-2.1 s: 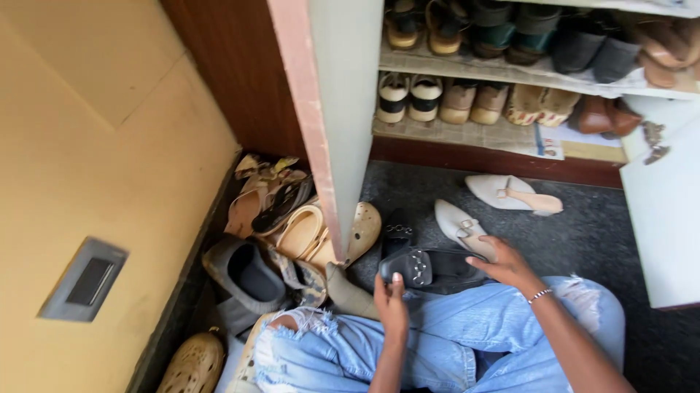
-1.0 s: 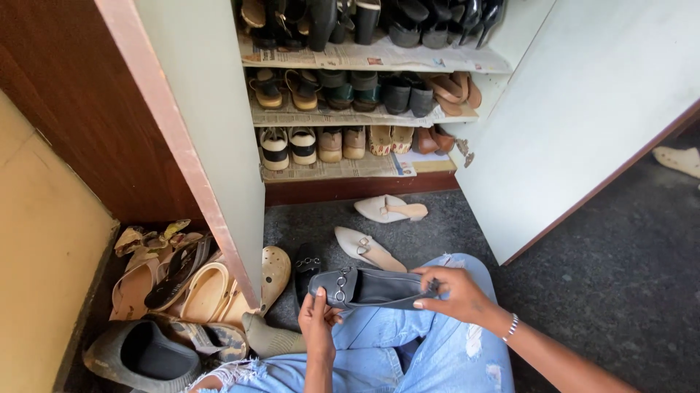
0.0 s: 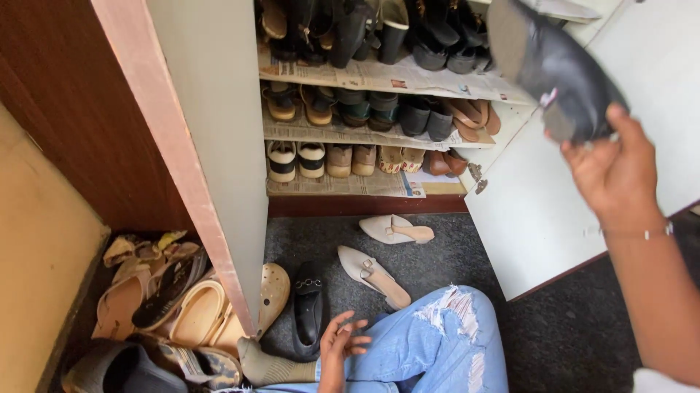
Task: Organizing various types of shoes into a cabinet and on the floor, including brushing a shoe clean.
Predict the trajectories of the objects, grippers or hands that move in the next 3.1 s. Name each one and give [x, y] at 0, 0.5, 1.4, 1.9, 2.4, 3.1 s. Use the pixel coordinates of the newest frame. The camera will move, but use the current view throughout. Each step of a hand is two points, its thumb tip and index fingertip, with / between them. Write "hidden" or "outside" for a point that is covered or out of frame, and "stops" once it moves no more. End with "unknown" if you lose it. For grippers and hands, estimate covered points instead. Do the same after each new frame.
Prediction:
black loafer with metal chain: [556, 71] [584, 41] [615, 6] outside hidden hidden
left hand: [345, 325]/[351, 312] [363, 336]/[362, 324] [366, 348]/[364, 335] unknown
right hand: [616, 107]/[594, 97] [588, 92]/[608, 78] [620, 46]/[656, 20] outside [453, 225]/[458, 209] [396, 324]/[396, 309]

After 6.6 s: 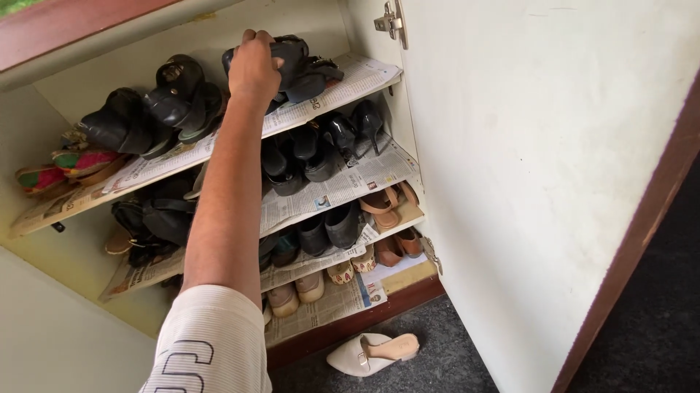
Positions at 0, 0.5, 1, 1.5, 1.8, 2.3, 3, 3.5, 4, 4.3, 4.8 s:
black loafer with metal chain: [233, 63] [220, 75] hidden hidden hidden hidden hidden hidden hidden hidden hidden
cream pointed mule with bow: [372, 353] [372, 353] [372, 353] [372, 353] [372, 353] [372, 353] [372, 353] [372, 353] [372, 353] [371, 367] [379, 361]
left hand: [279, 63]/[271, 42] [299, 263]/[283, 244] outside outside outside outside outside outside outside outside outside

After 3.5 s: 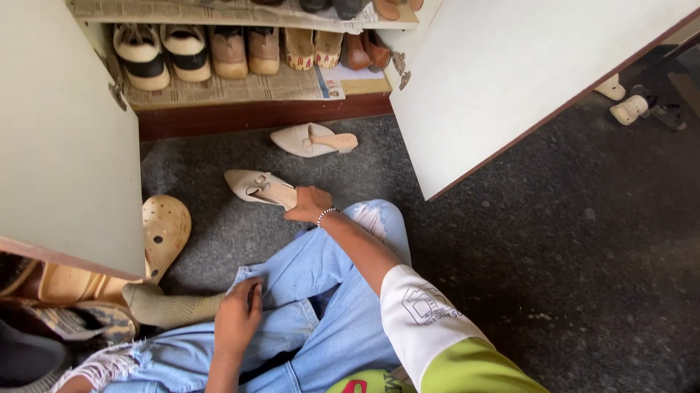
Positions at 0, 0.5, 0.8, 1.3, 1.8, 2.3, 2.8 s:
cream pointed mule with bow: [265, 190] [270, 187] [265, 210] stops
cream pointed mule with bow: [314, 140] [314, 140] [316, 150] [317, 151] [235, 184] [272, 202] [272, 196]
left hand: [257, 287]/[258, 279] [255, 289]/[256, 284] [249, 302]/[250, 296] [252, 297]/[253, 293] stops
right hand: [287, 216]/[298, 198] [300, 220]/[307, 201] [328, 174]/[332, 161] [342, 173]/[346, 155] [268, 209]/[281, 208] [283, 230]/[296, 215] [262, 216]/[272, 193]

